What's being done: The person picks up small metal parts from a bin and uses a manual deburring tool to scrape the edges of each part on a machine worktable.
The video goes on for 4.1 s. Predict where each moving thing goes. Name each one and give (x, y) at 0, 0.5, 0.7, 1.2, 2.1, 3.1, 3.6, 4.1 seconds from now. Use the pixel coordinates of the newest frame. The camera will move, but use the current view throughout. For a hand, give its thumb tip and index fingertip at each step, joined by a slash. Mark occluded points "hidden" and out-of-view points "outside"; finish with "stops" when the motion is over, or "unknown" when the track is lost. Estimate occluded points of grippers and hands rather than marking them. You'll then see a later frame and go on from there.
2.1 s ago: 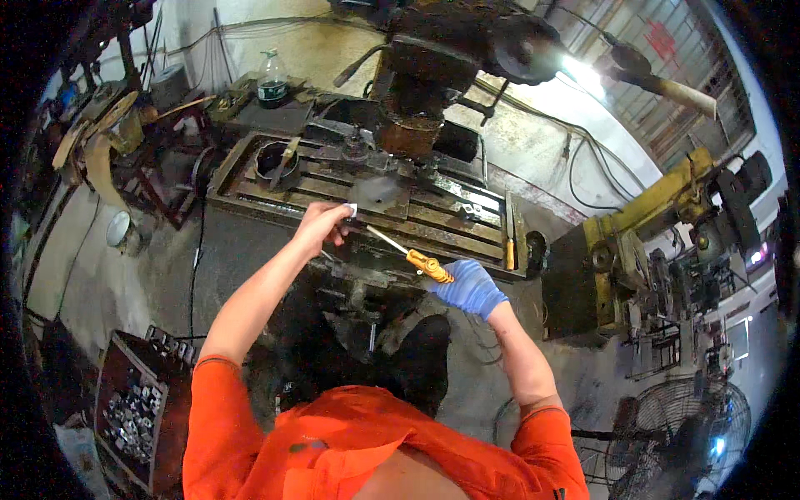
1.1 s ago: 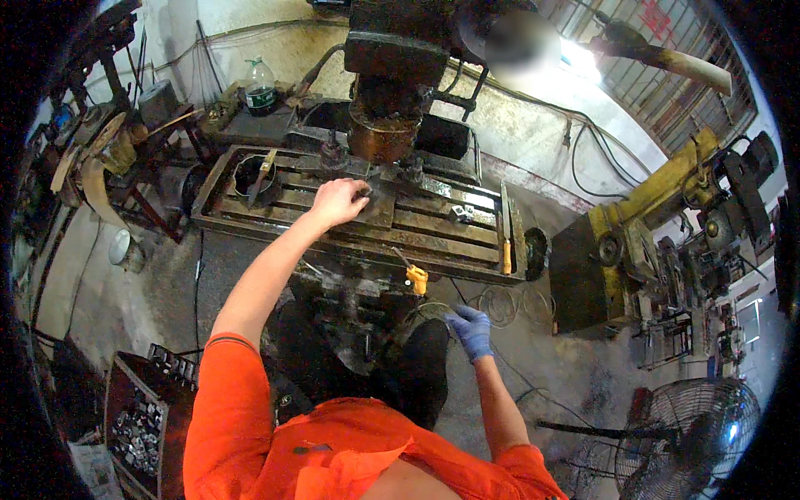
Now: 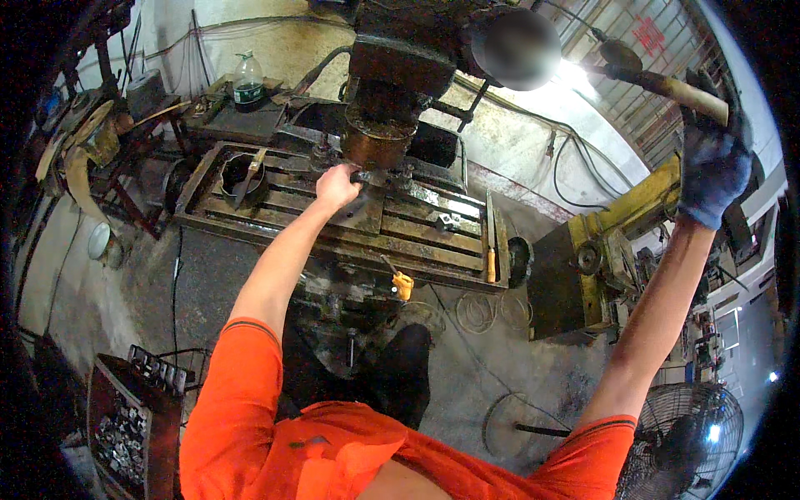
long machine feed lever: (656, 82) (592, 156) (588, 157) (601, 156) (580, 160) (581, 161) (580, 166) (568, 166)
wooden-handled oil brush: (250, 175) (250, 175) (250, 175) (250, 175) (250, 175) (310, 184) (341, 180) (348, 188)
left hand: (359, 185)/(357, 169) (358, 185)/(344, 179) (359, 185)/(347, 177) (357, 184)/(349, 174) (341, 191)/(340, 175) (290, 188)/(290, 186) (331, 181)/(330, 178) (330, 194)/(331, 190)
right hand: (736, 150)/(725, 117) (665, 241)/(633, 219) (652, 239)/(628, 217) (659, 234)/(638, 211) (632, 243)/(611, 211) (634, 243)/(611, 234) (633, 246)/(606, 234) (610, 253)/(593, 226)

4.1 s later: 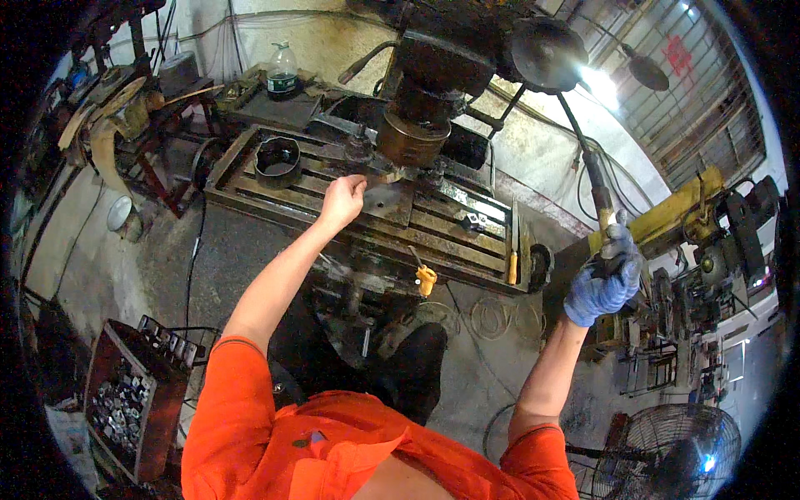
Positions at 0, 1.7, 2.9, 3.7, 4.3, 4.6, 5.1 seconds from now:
yellow air blow gun with metal nozzle: (425, 278) (425, 278) (425, 278) (441, 247) (398, 212) (360, 306) (333, 323)
long machine feed lever: (595, 175) (617, 176) (681, 109) stops
wooden-handled oil brush: (381, 180) (390, 184) (285, 137) (279, 158) stops
small metal block: hidden hidden hidden hidden hidden (299, 260) (116, 346)
left hand: (364, 184)/(365, 180) (367, 186)/(369, 185) (271, 151)/(270, 144) (235, 190)/(229, 181) (230, 245)/(229, 224) (294, 262)/(301, 258) (123, 352)/(115, 339)
right hand: (631, 258)/(616, 232) (650, 238)/(647, 219) (490, 284)/(487, 282) (437, 270)/(456, 264) (401, 234)/(414, 233) (363, 335)/(381, 328) (334, 357)/(347, 345)

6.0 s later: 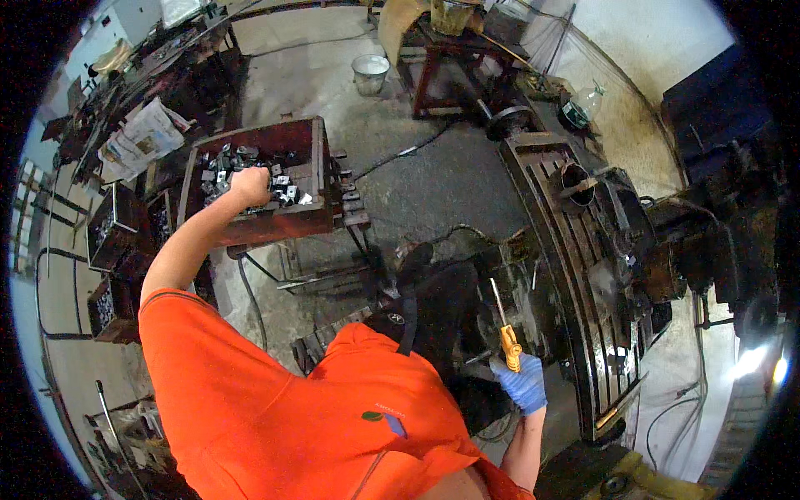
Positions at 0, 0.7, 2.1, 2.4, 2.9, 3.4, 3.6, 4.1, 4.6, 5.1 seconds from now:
yellow air blow gun with metal nozzle: (509, 343) (513, 330) (569, 366) stops
long machine feed lever: hidden hidden hidden hidden (730, 415) (729, 415) (731, 418) (722, 414) (717, 414) (704, 418)
small metal block: (268, 185) (488, 230) (619, 280) (620, 278) (617, 275) (618, 276) (618, 276) (616, 275) hidden hidden
left hand: (263, 195)/(259, 185) (486, 228)/(492, 231) (610, 282)/(616, 270) (615, 284)/(622, 272) (614, 282)/(618, 270) (615, 282)/(615, 269) (614, 281)/(612, 268) (614, 280)/(610, 268) (551, 234)/(556, 226) (260, 113)/(255, 109)
right hand: (491, 362)/(500, 362) (502, 352)/(509, 363) (620, 423)/(628, 422) unknown

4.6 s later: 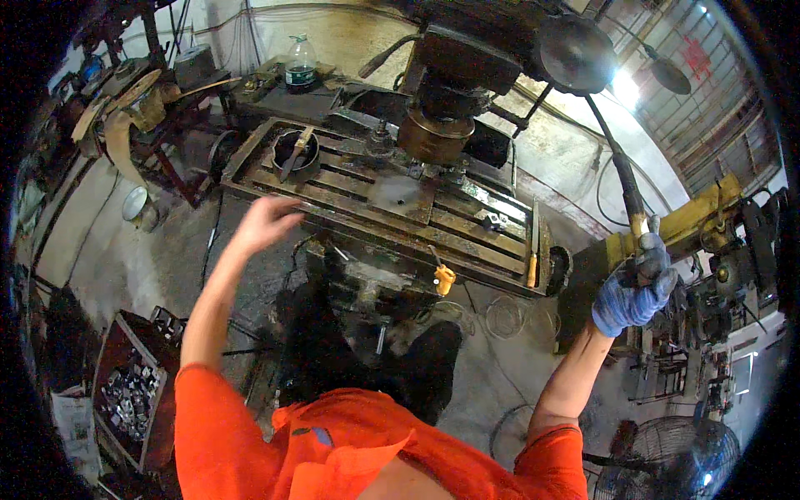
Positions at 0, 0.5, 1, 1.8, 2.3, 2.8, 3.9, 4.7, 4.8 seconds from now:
yellow air blow gun with metal nozzle: (444, 276) (444, 276) (444, 276) (444, 276) (444, 276) (444, 276) (444, 276) (503, 255) (513, 256)
long machine feed lever: (628, 181) (617, 193) (614, 197) (670, 209) (682, 182) (701, 168) (703, 103) hidden hidden
left hand: (300, 218)/(302, 204) (93, 349)/(90, 348) (93, 379)/(93, 381) unknown
right hand: (654, 261)/(640, 262) (646, 269)/(624, 266) (626, 262)/(616, 274) (686, 232)/(687, 221) (723, 207)/(726, 193) (724, 188)/(741, 173) (763, 166)/(759, 138) (485, 253)/(497, 247) (498, 253)/(505, 249)

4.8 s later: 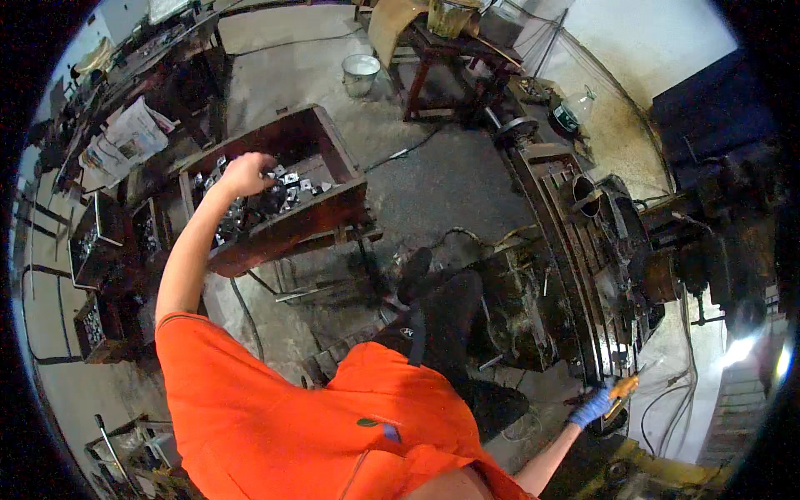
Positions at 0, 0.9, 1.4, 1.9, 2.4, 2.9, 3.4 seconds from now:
yellow air blow gun with metal nozzle: (622, 387) (622, 315) (586, 372) (588, 381) (587, 353) (575, 361) (575, 361)
small metal block: (270, 175) (286, 143) (555, 262) (587, 302) (611, 286) (614, 283) (617, 280)
left hand: (269, 179)/(271, 164) (280, 136)/(282, 129) (555, 249)/(557, 243) (598, 295)/(591, 295) (607, 290)/(609, 277) (608, 287)/(614, 282) (612, 285)/(614, 275)
right hand: (607, 378)/(608, 379) (607, 322)/(607, 330) (571, 387)/(573, 393) (577, 395)/(578, 406) (580, 356)/(581, 356) (579, 387)/(579, 389) (695, 424)/(699, 421)

